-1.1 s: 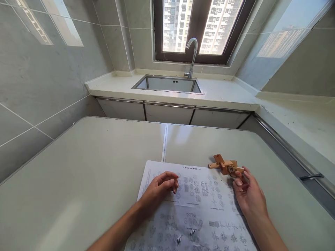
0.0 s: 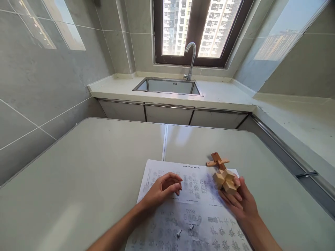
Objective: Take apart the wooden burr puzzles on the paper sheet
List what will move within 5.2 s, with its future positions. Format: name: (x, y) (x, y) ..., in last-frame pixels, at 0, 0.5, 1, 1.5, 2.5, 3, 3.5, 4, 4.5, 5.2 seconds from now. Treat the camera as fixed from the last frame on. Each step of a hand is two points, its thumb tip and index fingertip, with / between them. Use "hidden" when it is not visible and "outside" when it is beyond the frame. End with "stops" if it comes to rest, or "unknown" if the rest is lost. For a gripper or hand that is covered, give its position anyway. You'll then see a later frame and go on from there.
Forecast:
light wooden burr puzzle: (225, 181) (187, 203) (185, 201) (186, 207) (185, 196) (186, 202) (187, 213) (187, 207) (186, 212) (186, 203)
left hand: (180, 185)/(182, 185) (194, 229)/(196, 196) (192, 229)/(193, 191) (193, 239)/(196, 199) (192, 219)/(190, 187) (191, 233)/(191, 194) (191, 250)/(195, 206) (193, 240)/(196, 201) (191, 249)/(196, 205) (192, 231)/(194, 191)
right hand: (239, 177)/(236, 189) (199, 205)/(195, 211) (193, 206)/(188, 203) (191, 214)/(193, 219) (192, 205)/(193, 208) (194, 205)/(189, 207) (186, 220)/(193, 227) (187, 214)/(198, 220) (185, 221)/(194, 229) (190, 209)/(195, 214)

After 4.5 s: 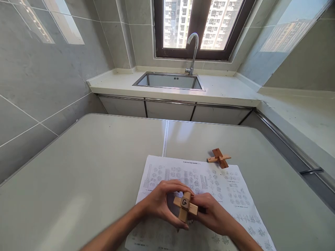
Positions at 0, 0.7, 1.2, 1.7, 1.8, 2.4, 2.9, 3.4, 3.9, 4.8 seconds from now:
light wooden burr puzzle: (185, 206) (186, 198) (186, 193) (187, 206) (187, 206) (187, 200) (185, 196) (188, 200) (187, 192) (186, 188)
left hand: (189, 242)/(195, 200) (191, 225)/(194, 186) (189, 216)/(192, 186) (186, 242)/(199, 198) (187, 239)/(197, 198) (189, 232)/(194, 193) (192, 228)/(194, 188) (187, 230)/(200, 196) (192, 215)/(191, 187) (197, 206)/(187, 181)
right hand: (184, 215)/(194, 223) (189, 204)/(195, 208) (189, 201)/(190, 200) (187, 213)/(197, 227) (186, 211)/(199, 226) (186, 205)/(192, 216) (186, 198)/(189, 208) (188, 205)/(186, 218) (184, 201)/(194, 214) (186, 195)/(181, 201)

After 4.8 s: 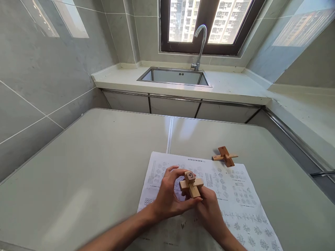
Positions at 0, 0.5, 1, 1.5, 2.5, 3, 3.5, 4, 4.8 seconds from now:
light wooden burr puzzle: (191, 184) (186, 185) (188, 187) (182, 180) (184, 190) (183, 188) (184, 181) (190, 178) (186, 186)
left hand: (202, 202)/(192, 177) (198, 204)/(186, 176) (185, 183)/(193, 180) (181, 167)/(185, 184) (181, 176)/(178, 194) (180, 176)/(179, 192) (179, 168)/(180, 183) (191, 185)/(191, 183) (185, 184)/(188, 189)
right hand: (191, 191)/(186, 196) (186, 191)/(182, 193) (194, 183)/(199, 208) (182, 192)/(193, 194) (185, 196)/(186, 198) (183, 196)/(187, 198) (186, 185)/(191, 198) (195, 184)/(184, 198) (183, 194)/(190, 208)

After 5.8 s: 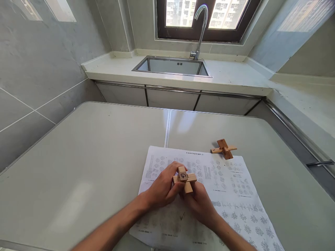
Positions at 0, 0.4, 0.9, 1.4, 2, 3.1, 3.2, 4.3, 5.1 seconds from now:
light wooden burr puzzle: (184, 179) (184, 180) (185, 173) (184, 170) (180, 169) (183, 178) (183, 178) (186, 190) (190, 191)
left hand: (184, 178)/(187, 176) (189, 203)/(191, 168) (184, 175)/(184, 169) (183, 170)/(182, 167) (175, 160)/(175, 162) (183, 170)/(179, 176) (184, 171)/(179, 177) (187, 182)/(177, 188) (190, 183)/(173, 188)
right hand: (181, 185)/(183, 195) (184, 187)/(181, 190) (184, 179)/(181, 178) (180, 181)/(184, 163) (179, 181)/(182, 165) (190, 177)/(193, 185) (191, 178)/(194, 186) (192, 187)/(199, 195) (191, 188)/(204, 193)

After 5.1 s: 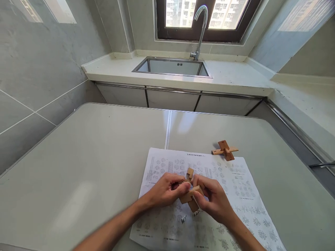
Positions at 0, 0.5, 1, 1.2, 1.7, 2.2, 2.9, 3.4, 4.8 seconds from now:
light wooden burr puzzle: (191, 194) (190, 194) (190, 193) (190, 194) (188, 195) (190, 192) (189, 193) (184, 196) (180, 179)
left hand: (191, 185)/(173, 191) (190, 186)/(174, 193) (189, 186)/(173, 192) (190, 186)/(174, 191) (189, 184)/(174, 190) (191, 186)/(188, 192) (190, 185)/(180, 190) (191, 181)/(180, 186) (189, 189)/(190, 168)
right hand: (192, 191)/(205, 196) (195, 191)/(209, 199) (194, 190)/(209, 200) (194, 190)/(210, 199) (187, 196)/(201, 215) (194, 194)/(208, 209) (189, 196)/(201, 212) (185, 205)/(195, 224) (194, 177)/(186, 169)

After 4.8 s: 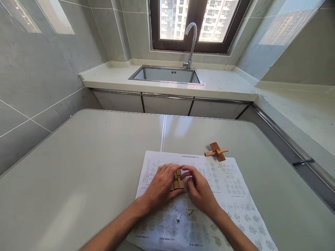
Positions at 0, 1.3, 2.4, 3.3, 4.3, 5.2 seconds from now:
light wooden burr puzzle: (176, 181) (149, 157) (149, 160) stops
left hand: (184, 191)/(185, 170) (165, 171)/(173, 164) (172, 186)/(177, 190) (171, 186)/(176, 190) (168, 183)/(176, 184) (166, 182)/(172, 183)
right hand: (189, 179)/(182, 171) (186, 178)/(181, 179) (185, 180)/(181, 184) (184, 180)/(181, 183) (185, 179)/(181, 182) (211, 156)/(205, 159)

